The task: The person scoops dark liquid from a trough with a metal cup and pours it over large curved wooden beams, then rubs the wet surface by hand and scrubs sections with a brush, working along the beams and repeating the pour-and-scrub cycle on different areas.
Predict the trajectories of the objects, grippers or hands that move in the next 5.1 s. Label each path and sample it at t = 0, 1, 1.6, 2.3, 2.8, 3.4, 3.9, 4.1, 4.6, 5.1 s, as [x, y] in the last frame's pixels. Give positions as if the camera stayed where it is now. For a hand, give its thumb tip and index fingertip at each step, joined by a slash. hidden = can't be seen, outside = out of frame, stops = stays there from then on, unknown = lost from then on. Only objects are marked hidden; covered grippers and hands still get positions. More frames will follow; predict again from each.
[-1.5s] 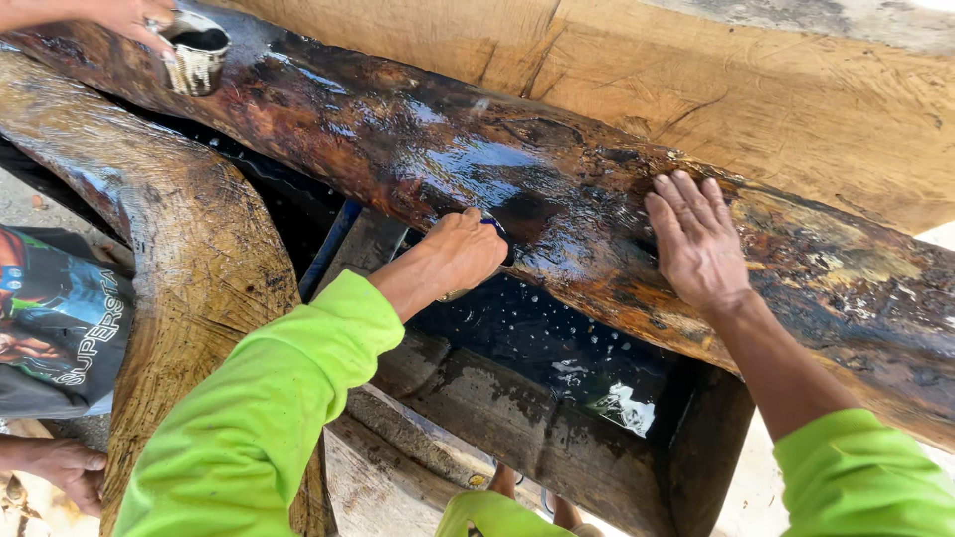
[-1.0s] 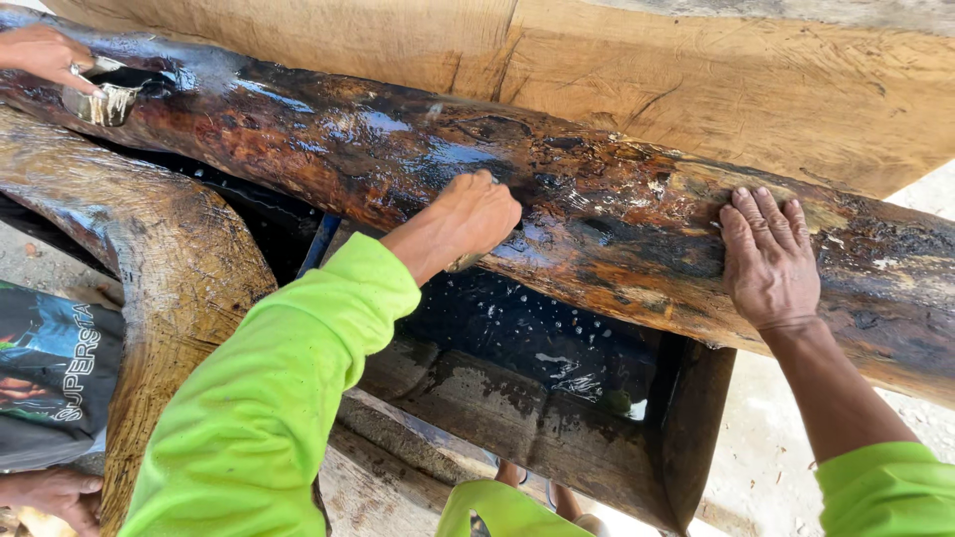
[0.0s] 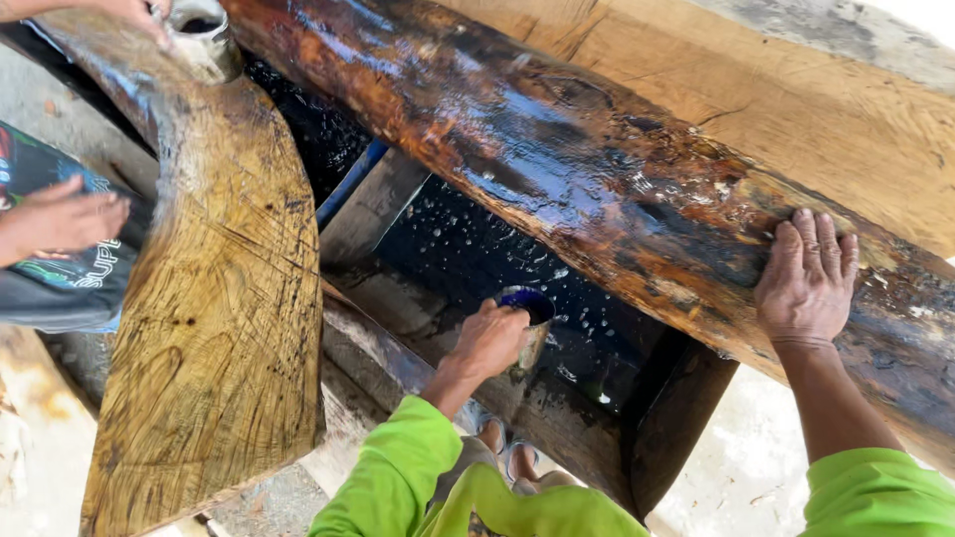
metal cup with handle: [524, 324] [520, 337] [513, 370] [532, 393] [523, 396] [508, 383] [515, 369] [515, 378] [515, 378] [521, 401]
left hand: [517, 337]/[519, 327] [508, 364]/[512, 354] [513, 397]/[506, 389] [532, 422]/[524, 412] [526, 424]/[517, 418] [507, 407]/[498, 400] [509, 395]/[508, 381] [511, 402]/[508, 390] [514, 400]/[505, 394] [520, 417]/[511, 410]

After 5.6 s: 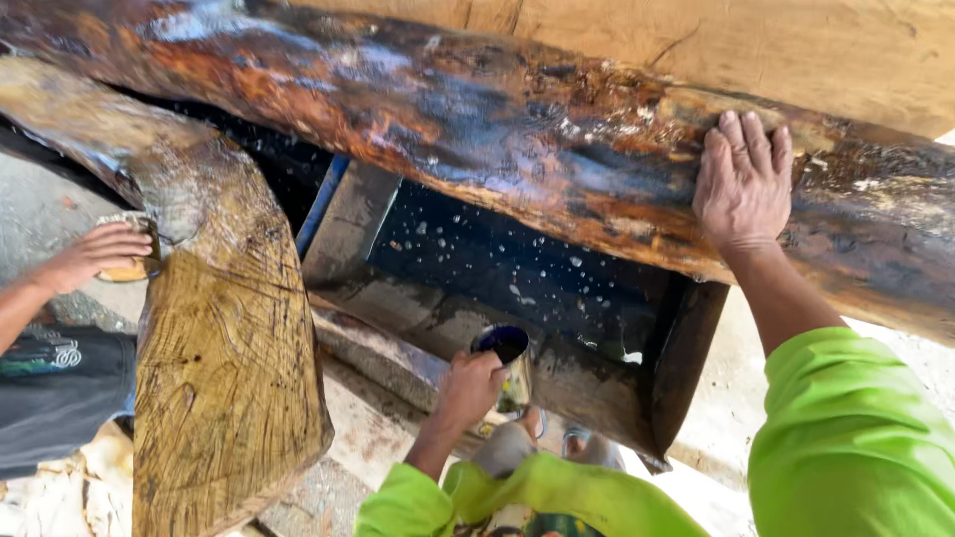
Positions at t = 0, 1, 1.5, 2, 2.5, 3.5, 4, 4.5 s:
metal cup with handle: [503, 365] [468, 296] [492, 260] [471, 309] [486, 330] [494, 354] [503, 361] [500, 359]
left hand: [508, 374]/[499, 371] [467, 310]/[462, 305] [495, 255]/[489, 250] [473, 323]/[467, 328] [489, 349]/[480, 343] [486, 374]/[491, 363] [497, 386]/[504, 381] [495, 389]/[500, 383]
right hand: [714, 156]/[718, 145] [721, 157]/[725, 147] [717, 157]/[723, 146] [715, 156]/[721, 142] [719, 158]/[724, 148] [733, 160]/[736, 152] [745, 160]/[744, 147] [746, 151]/[744, 140]

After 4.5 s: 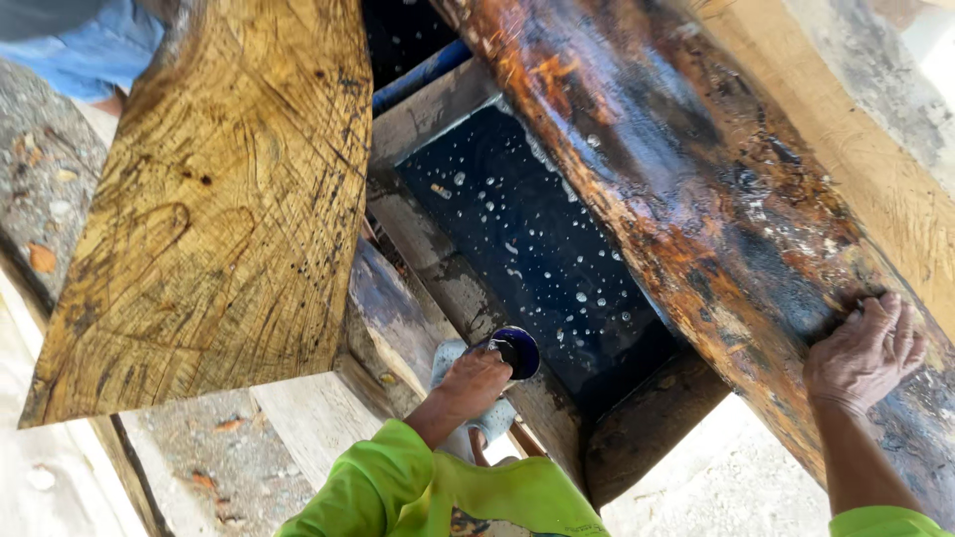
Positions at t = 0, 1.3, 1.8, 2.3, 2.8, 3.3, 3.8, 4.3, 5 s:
metal cup with handle: [512, 357] [884, 276] [796, 165] [859, 254] [825, 171] [754, 252] [595, 338] [574, 294] [550, 268]
left hand: [494, 382]/[499, 378] [865, 275]/[849, 268] [810, 228]/[793, 221] [884, 330]/[865, 318] [843, 249]/[830, 236] [728, 278]/[719, 275] [584, 333]/[575, 325] [573, 277]/[563, 286] [546, 255]/[542, 253]
right hand: [859, 325]/[859, 314] [820, 321]/[847, 296] [805, 323]/[829, 292] [820, 349]/[854, 314] [835, 355]/[848, 307] [931, 367]/[929, 354] [921, 339]/[922, 331] [925, 365]/[899, 359] [918, 356]/[913, 342]

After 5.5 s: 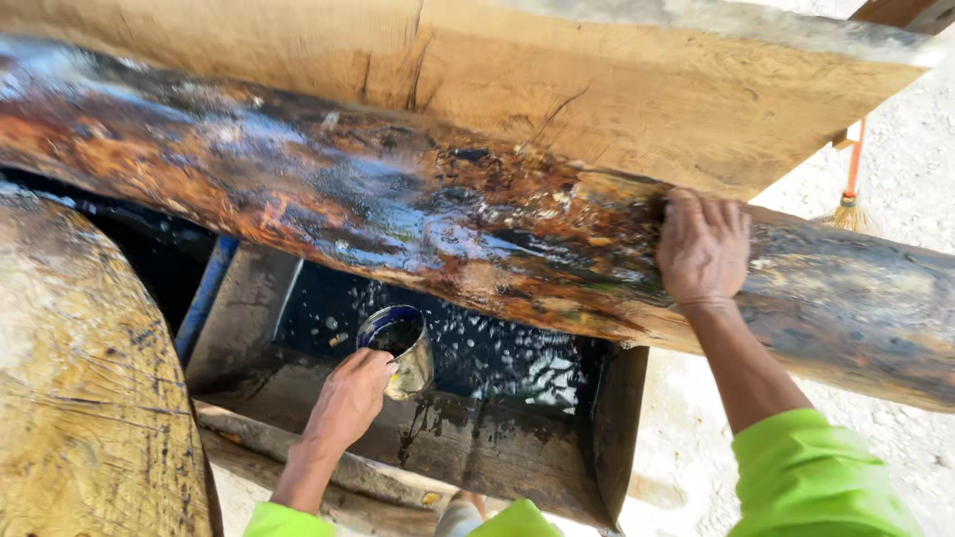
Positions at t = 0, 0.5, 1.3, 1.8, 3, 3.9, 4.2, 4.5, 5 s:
metal cup with handle: [397, 349] [573, 258] [595, 237] [541, 202] [421, 233] [589, 268] [600, 301] [597, 313] [616, 334]
left hand: [388, 370]/[387, 362] [567, 272]/[548, 261] [592, 218]/[584, 217] [539, 185]/[530, 188] [434, 199]/[431, 208] [602, 238]/[593, 240] [617, 271]/[610, 272] [615, 286]/[612, 286] [629, 316]/[618, 309]
right hand: [676, 213]/[678, 195] [642, 235]/[638, 211] [638, 228]/[641, 202] [638, 231]/[640, 204] [651, 224]/[651, 203] [658, 228]/[652, 211] [674, 285]/[669, 265] [672, 331]/[670, 333] [656, 330]/[647, 303]

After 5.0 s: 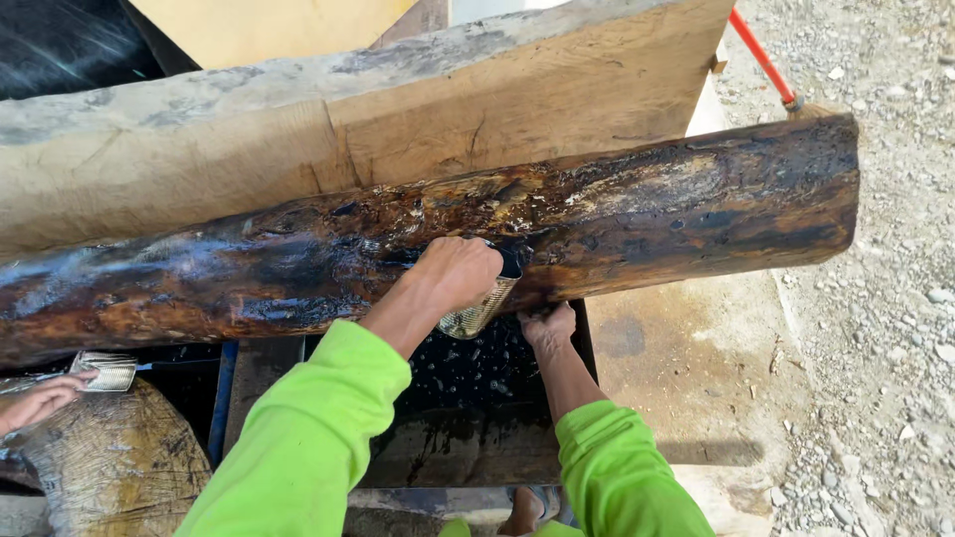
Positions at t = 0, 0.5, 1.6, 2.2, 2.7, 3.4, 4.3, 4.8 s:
metal cup with handle: [482, 298] [491, 320] [471, 334] [413, 343] [397, 344] [355, 354] [275, 332] [200, 340]
left hand: [484, 280]/[477, 279] [485, 298]/[489, 301] [478, 320]/[464, 318] [415, 320]/[420, 319] [405, 322]/[409, 320] [360, 328]/[365, 325] [316, 315]/[320, 317] [250, 323]/[254, 319]
right hand: [564, 288]/[549, 269] [580, 270]/[560, 246] [544, 289]/[523, 275] [513, 300]/[481, 278] [485, 299]/[464, 283] [431, 300]/[407, 288] [409, 311]/[389, 302] [433, 317]/[399, 313]

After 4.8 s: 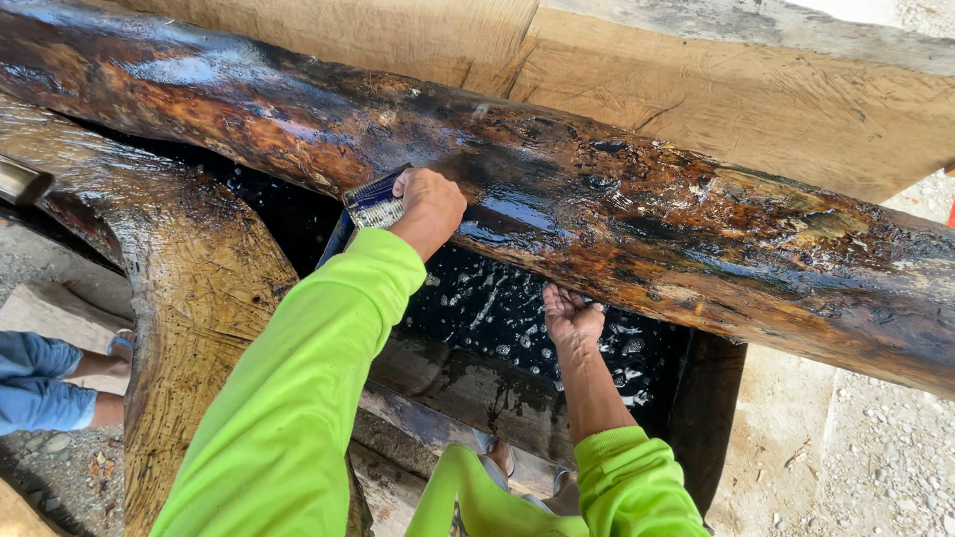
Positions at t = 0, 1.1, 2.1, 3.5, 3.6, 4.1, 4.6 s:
metal cup with handle: [379, 204] [562, 330] [519, 316] [520, 167] [520, 165] [477, 145] [380, 121]
left hand: [435, 212]/[435, 208] [552, 330]/[544, 335] [515, 297]/[512, 295] [519, 151]/[514, 155] [527, 147]/[523, 149] [483, 121]/[478, 124] [383, 99]/[385, 101]
right hand: [609, 293]/[567, 270] [766, 224]/[778, 204] [769, 227]/[785, 211] [581, 174]/[591, 139] stops

